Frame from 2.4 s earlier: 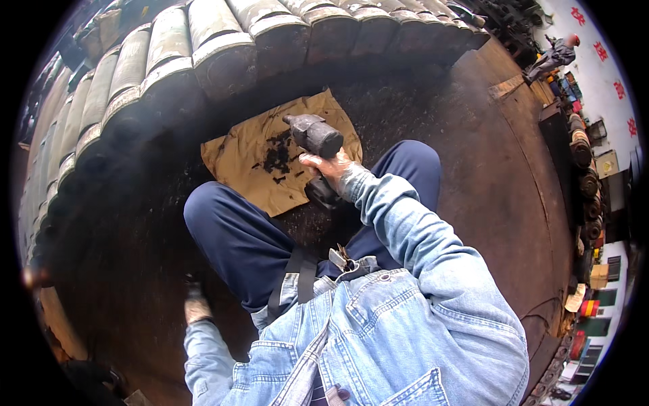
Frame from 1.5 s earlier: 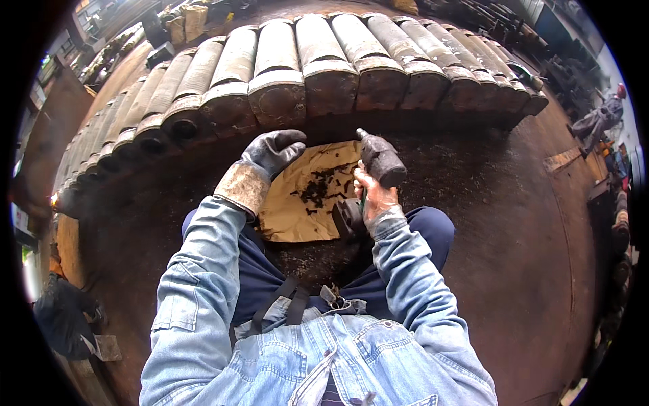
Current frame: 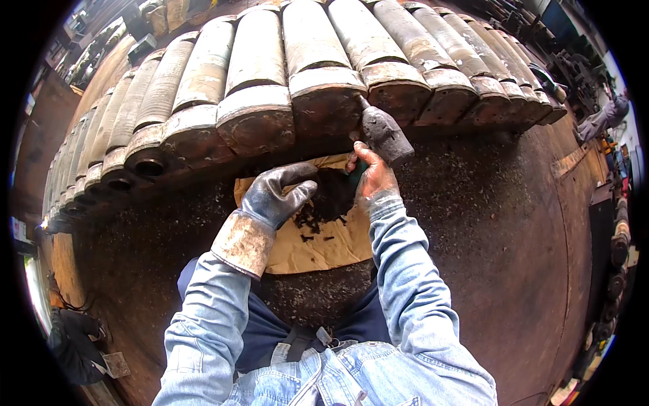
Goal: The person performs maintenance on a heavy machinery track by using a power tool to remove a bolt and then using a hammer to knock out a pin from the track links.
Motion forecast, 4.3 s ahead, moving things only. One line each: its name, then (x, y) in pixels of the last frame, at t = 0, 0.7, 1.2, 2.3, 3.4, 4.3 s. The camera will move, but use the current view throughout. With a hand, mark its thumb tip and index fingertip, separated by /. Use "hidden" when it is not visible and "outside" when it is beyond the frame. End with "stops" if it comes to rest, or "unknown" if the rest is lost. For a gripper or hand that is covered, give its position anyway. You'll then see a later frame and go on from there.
cordless impact wrench: (382, 139) (360, 141) (370, 142) (380, 137) (371, 139) (385, 139)
left hand: (312, 186)/(312, 169) (294, 186)/(294, 167) (298, 189)/(297, 168) (301, 191)/(303, 171) (309, 191)/(313, 175) (298, 156)/(305, 151)
right hand: (356, 146)/(351, 146) (353, 147)/(360, 130) (341, 160)/(336, 150) (360, 147)/(366, 131) (351, 145)/(358, 132) (358, 150)/(360, 143)

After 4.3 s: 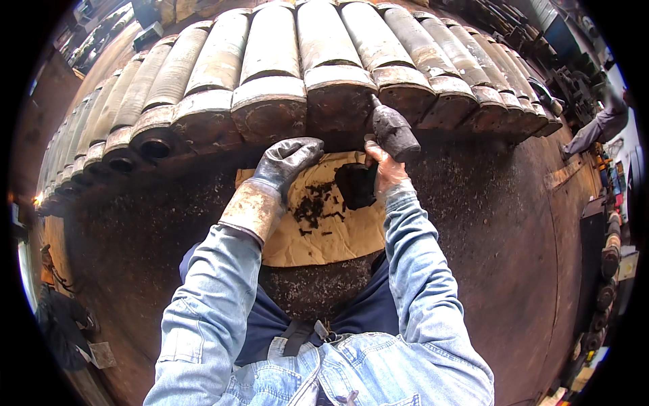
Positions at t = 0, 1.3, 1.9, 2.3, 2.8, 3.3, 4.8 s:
cordless impact wrench: (391, 137) (367, 184) (375, 188) (374, 187) (365, 182) (362, 178) (393, 155)
left hand: (310, 146)/(316, 143) (331, 131)/(347, 135) (335, 135)/(354, 135) (338, 142)/(339, 133) (320, 136)/(329, 132) (317, 134)/(330, 134) (329, 160)/(325, 157)
right hand: (366, 145)/(368, 140) (346, 205)/(343, 192) (357, 209)/(354, 198) (352, 206)/(347, 191) (345, 199)/(339, 188) (342, 196)/(336, 184) (370, 163)/(370, 159)

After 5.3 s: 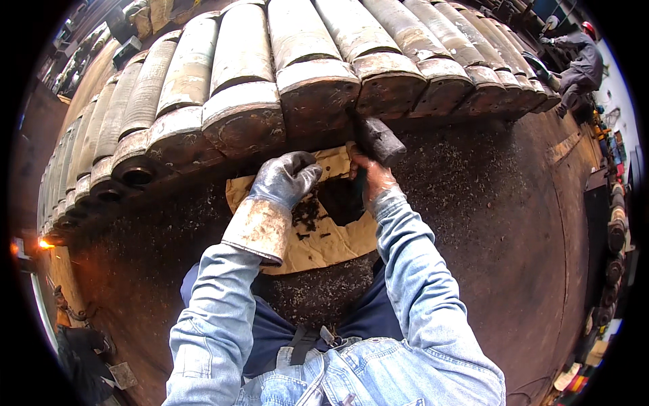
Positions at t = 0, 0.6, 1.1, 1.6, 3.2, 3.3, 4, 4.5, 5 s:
cordless impact wrench: (378, 144) (367, 153) (361, 151) (361, 151) (344, 194) (347, 194) (341, 189) (344, 188) (349, 183)
left hand: (316, 170)/(311, 162) (319, 178)/(316, 170) (319, 177)/(318, 168) (312, 169)/(314, 165) (283, 131)/(307, 130) (290, 132)/(311, 131) (298, 134)/(308, 137) (294, 135)/(311, 133) (297, 138)/(306, 138)
right hand: (355, 156)/(352, 154) (346, 162)/(356, 142) (337, 159)/(347, 147) (344, 158)/(352, 152) (320, 215)/(320, 172) (323, 215)/(323, 172) (320, 216)/(316, 178) (323, 211)/(322, 181) (327, 203)/(326, 190)

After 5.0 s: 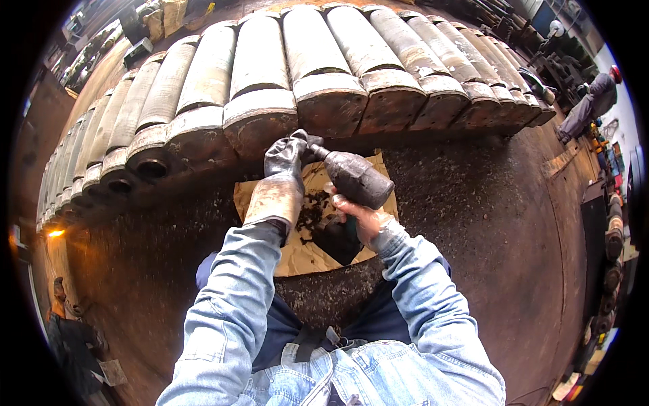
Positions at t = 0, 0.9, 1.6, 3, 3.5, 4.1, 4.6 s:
cordless impact wrench: (357, 185) (351, 164) (341, 171) (344, 170) (340, 171) (354, 172) (379, 167)
left hand: (310, 143)/(318, 143) (317, 160)/(314, 158) (316, 166)/(315, 161) (317, 170)/(318, 162) (314, 173)/(316, 166) (312, 161)/(310, 160) (312, 169)/(306, 169)
right hand: (336, 202)/(336, 191) (334, 178)/(333, 175) (331, 174)/(329, 171) (314, 184)/(316, 175) (319, 177)/(327, 170) (336, 184)/(339, 184) (356, 177)/(362, 166)

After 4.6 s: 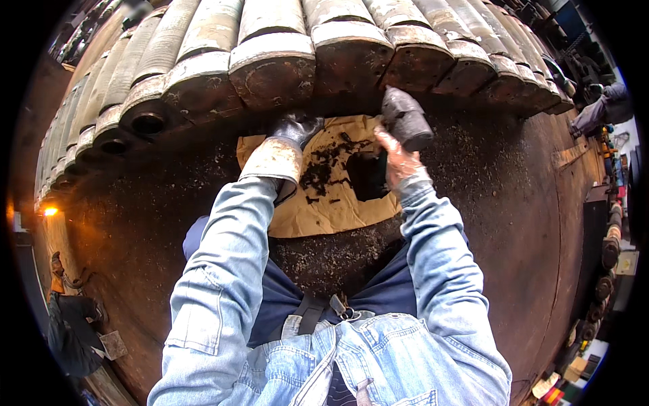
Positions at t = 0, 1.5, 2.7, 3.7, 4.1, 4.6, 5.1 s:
cordless impact wrench: (404, 124) (510, 190) (460, 185) (366, 178) (336, 179) (368, 161) (372, 156)
left hand: (326, 121)/(319, 121) (345, 152)/(337, 146) (381, 104)/(386, 119) (295, 93)/(316, 102) (293, 108)/(311, 112) (318, 112)/(326, 114) (316, 91)/(332, 87)
right hand: (378, 132)/(384, 121) (503, 188)/(491, 182) (434, 196)/(435, 179) (337, 198)/(340, 147) (344, 174)/(328, 153) (345, 189)/(346, 163) (352, 177)/(352, 164)

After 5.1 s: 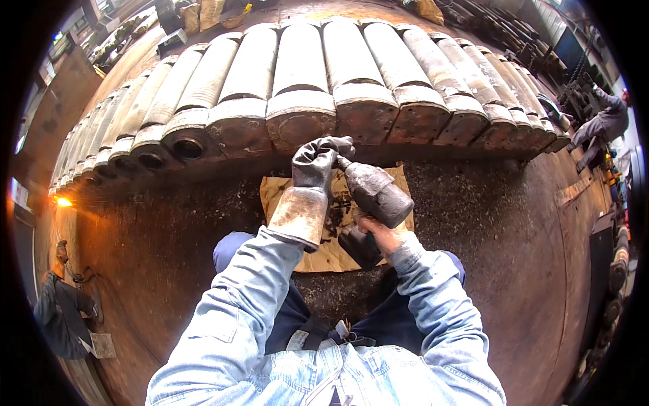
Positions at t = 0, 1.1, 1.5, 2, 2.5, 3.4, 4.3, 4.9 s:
cordless impact wrench: (377, 199) (363, 164) (351, 168) (354, 168) (363, 168) (406, 175) (467, 208) (463, 204)
left hand: (336, 144)/(349, 142) (328, 169)/(320, 162) (323, 167)/(317, 161) (320, 169)/(316, 164) (321, 163)/(320, 163) (326, 172)/(313, 169) (323, 202)/(316, 192) (315, 211)/(311, 202)
right hand: (360, 215)/(362, 205) (340, 177)/(345, 176) (345, 166)/(345, 162) (347, 172)/(351, 164) (346, 175)/(352, 165) (381, 185)/(386, 170) (455, 209)/(465, 200) (450, 207)/(455, 200)

